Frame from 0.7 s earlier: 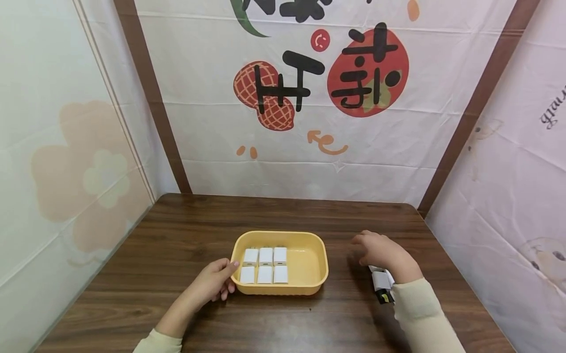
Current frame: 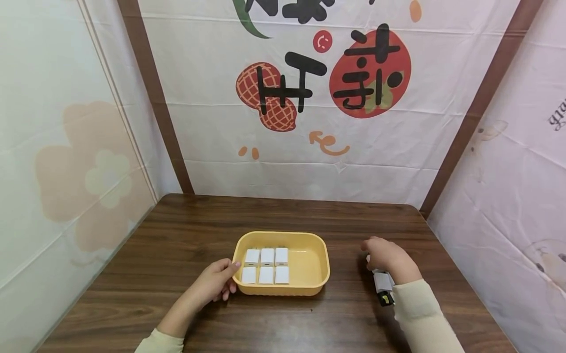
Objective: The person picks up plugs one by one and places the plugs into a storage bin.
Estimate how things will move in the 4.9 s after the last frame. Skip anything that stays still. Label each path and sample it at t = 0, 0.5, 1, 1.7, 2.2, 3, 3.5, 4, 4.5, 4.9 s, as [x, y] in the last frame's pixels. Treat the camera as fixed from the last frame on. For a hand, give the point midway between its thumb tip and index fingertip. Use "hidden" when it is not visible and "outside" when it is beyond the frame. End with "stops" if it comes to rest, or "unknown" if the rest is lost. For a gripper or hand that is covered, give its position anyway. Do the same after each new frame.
white charger plug: [370, 259] [369, 259] [371, 260] [370, 259] [369, 260] [365, 255] [357, 251] [347, 247] [336, 245] [331, 246]
right hand: [353, 258] [355, 259] [359, 259] [359, 262] [359, 262] [351, 255] [343, 250] [332, 246] [322, 246] [316, 247]

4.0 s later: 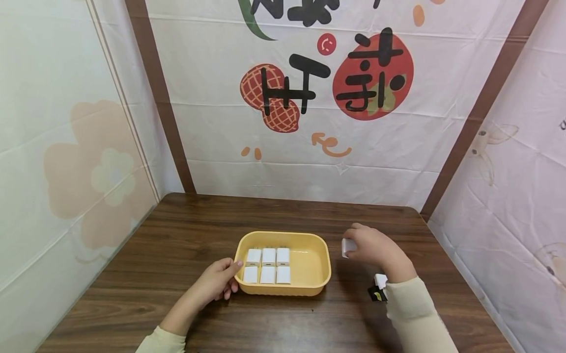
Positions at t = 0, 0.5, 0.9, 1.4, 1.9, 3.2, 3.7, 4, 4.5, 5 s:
white charger plug: [348, 247] [338, 245] [333, 246] [326, 249] [321, 252] [303, 254] [299, 255] stops
right hand: [334, 247] [323, 246] [317, 247] [311, 251] [306, 253] [288, 256] [285, 256] stops

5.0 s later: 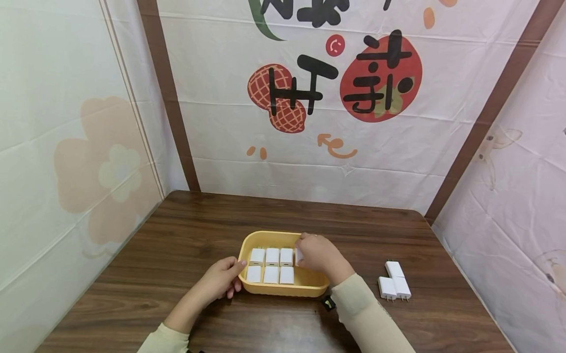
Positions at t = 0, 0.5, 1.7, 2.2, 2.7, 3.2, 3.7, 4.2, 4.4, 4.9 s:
right hand: [286, 255] [286, 257] [287, 259] [284, 255] [286, 255] [290, 256] [296, 257] [308, 262] [312, 262] [323, 262]

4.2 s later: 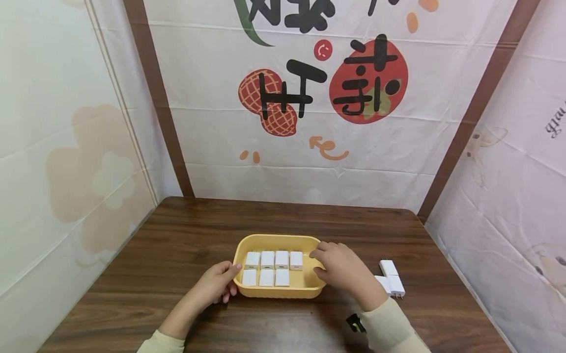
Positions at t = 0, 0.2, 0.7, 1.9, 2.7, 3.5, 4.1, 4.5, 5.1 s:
white charger plug: [384, 283] [384, 283] hidden [376, 284] [379, 286] [379, 286] [377, 287] [374, 281] [364, 278]
right hand: [302, 264] [306, 263] [317, 263] [354, 284] [364, 287] [366, 286] [364, 286] [362, 281] [352, 278]

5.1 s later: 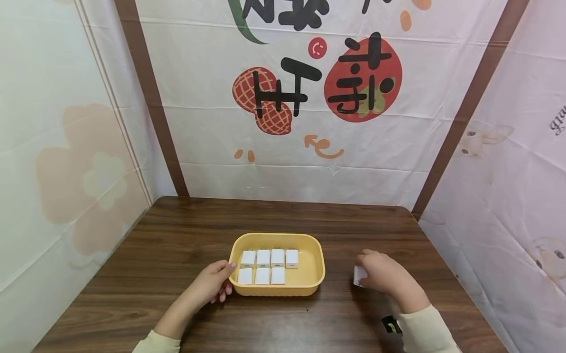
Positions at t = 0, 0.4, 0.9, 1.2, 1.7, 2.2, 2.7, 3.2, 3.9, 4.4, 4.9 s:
white charger plug: [359, 276] [353, 271] [348, 268] [344, 266] [339, 264] [331, 262] [321, 263] [312, 265] [304, 268] [300, 269] [297, 269]
right hand: [347, 275] [340, 271] [335, 267] [331, 267] [326, 264] [317, 263] [309, 263] [299, 265] [290, 268] [287, 271] [286, 273]

